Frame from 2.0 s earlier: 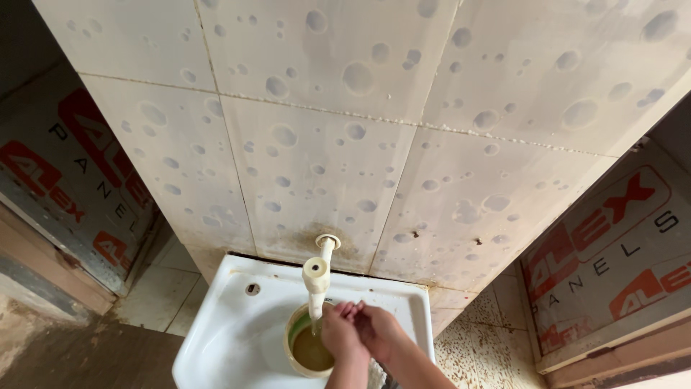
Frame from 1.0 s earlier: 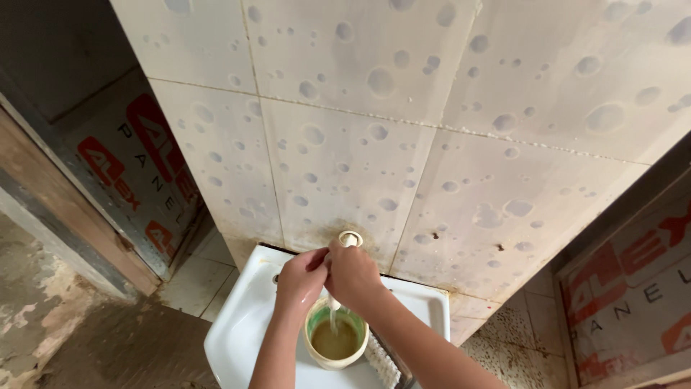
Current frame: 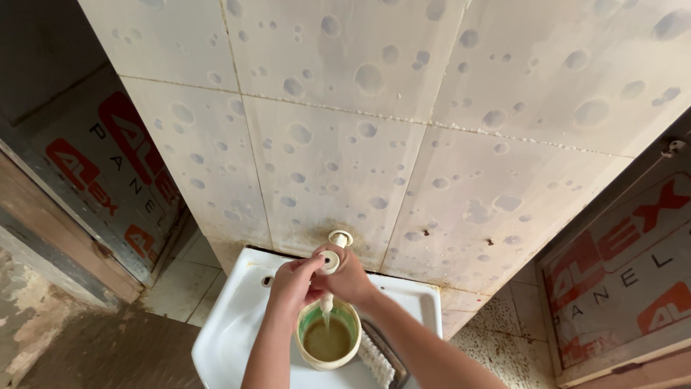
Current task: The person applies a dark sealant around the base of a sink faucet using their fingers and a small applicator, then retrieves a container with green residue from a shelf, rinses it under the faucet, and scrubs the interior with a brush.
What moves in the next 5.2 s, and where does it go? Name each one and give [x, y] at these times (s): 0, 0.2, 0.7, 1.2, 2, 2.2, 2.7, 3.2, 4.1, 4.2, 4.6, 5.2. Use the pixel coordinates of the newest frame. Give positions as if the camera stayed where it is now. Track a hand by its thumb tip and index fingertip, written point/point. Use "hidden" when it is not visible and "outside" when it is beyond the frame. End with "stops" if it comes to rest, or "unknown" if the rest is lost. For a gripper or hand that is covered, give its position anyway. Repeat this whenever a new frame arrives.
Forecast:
cream plastic faucet knob: [327, 261] [332, 262] [335, 260] [340, 259] [337, 263] stops
left hand: [320, 257]/[319, 264] [325, 257]/[324, 264] [330, 258]/[316, 262] [334, 259]/[330, 263] [330, 265]/[334, 268] [332, 264]/[335, 265] [334, 270]/[337, 268] [319, 252]/[319, 251] [326, 256]/[329, 249] [324, 256]/[325, 249] [327, 260]/[322, 239] [327, 260]/[325, 248]
right hand: [312, 281]/[313, 265] [316, 273]/[328, 253] [317, 280]/[322, 262] [325, 282]/[323, 260] [320, 275]/[322, 260] [325, 271]/[333, 256] [326, 295]/[323, 276] [317, 267]/[327, 265] [311, 276]/[314, 267] [321, 286]/[313, 270] [313, 268]/[322, 263] [314, 266]/[325, 257]

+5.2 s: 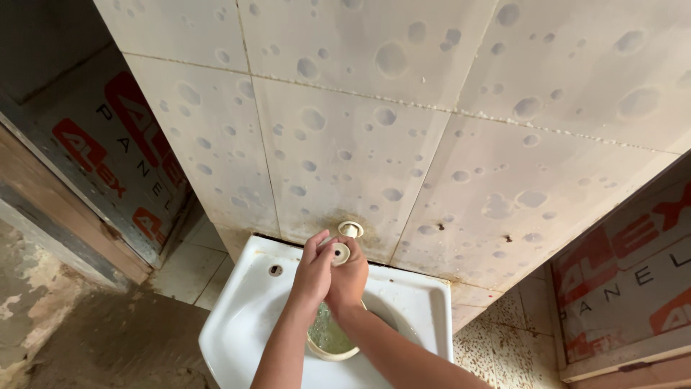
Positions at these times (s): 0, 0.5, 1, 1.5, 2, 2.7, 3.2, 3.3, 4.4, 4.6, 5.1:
left hand: [329, 247]/[326, 235] [318, 245]/[325, 237] [313, 242]/[323, 238] [310, 237]/[331, 240] [307, 235]/[331, 245] [312, 230]/[337, 251] [325, 233]/[341, 240] [324, 232]/[341, 238] [316, 227]/[337, 237] [314, 228]/[340, 237] [307, 227]/[333, 240]
right hand: [315, 253]/[327, 244] [352, 263]/[317, 246] [331, 249]/[340, 248] [327, 256]/[331, 248] [339, 263]/[326, 249] [333, 252]/[346, 245] [336, 260]/[355, 257] [334, 258]/[355, 256] [330, 261]/[331, 244] [333, 268]/[343, 256] [338, 255]/[345, 249]

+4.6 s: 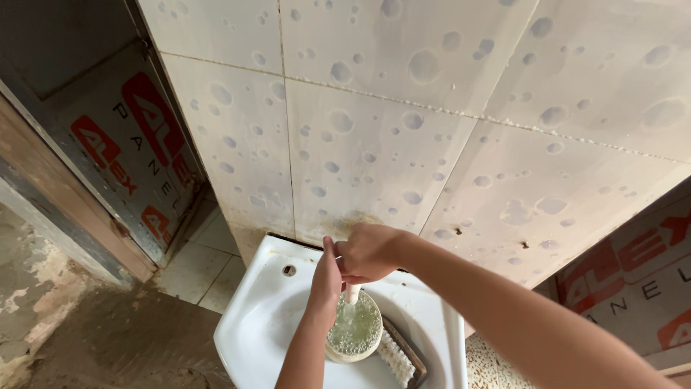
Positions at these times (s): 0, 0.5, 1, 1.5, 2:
left hand: [326, 240]/[351, 250] [318, 240]/[344, 253] [315, 244]/[346, 266] [311, 244]/[346, 266] [306, 249]/[345, 259]
right hand: [344, 281]/[354, 269] [349, 268]/[356, 262] [343, 272]/[348, 269] [340, 269]/[350, 269] [342, 265]/[352, 259]

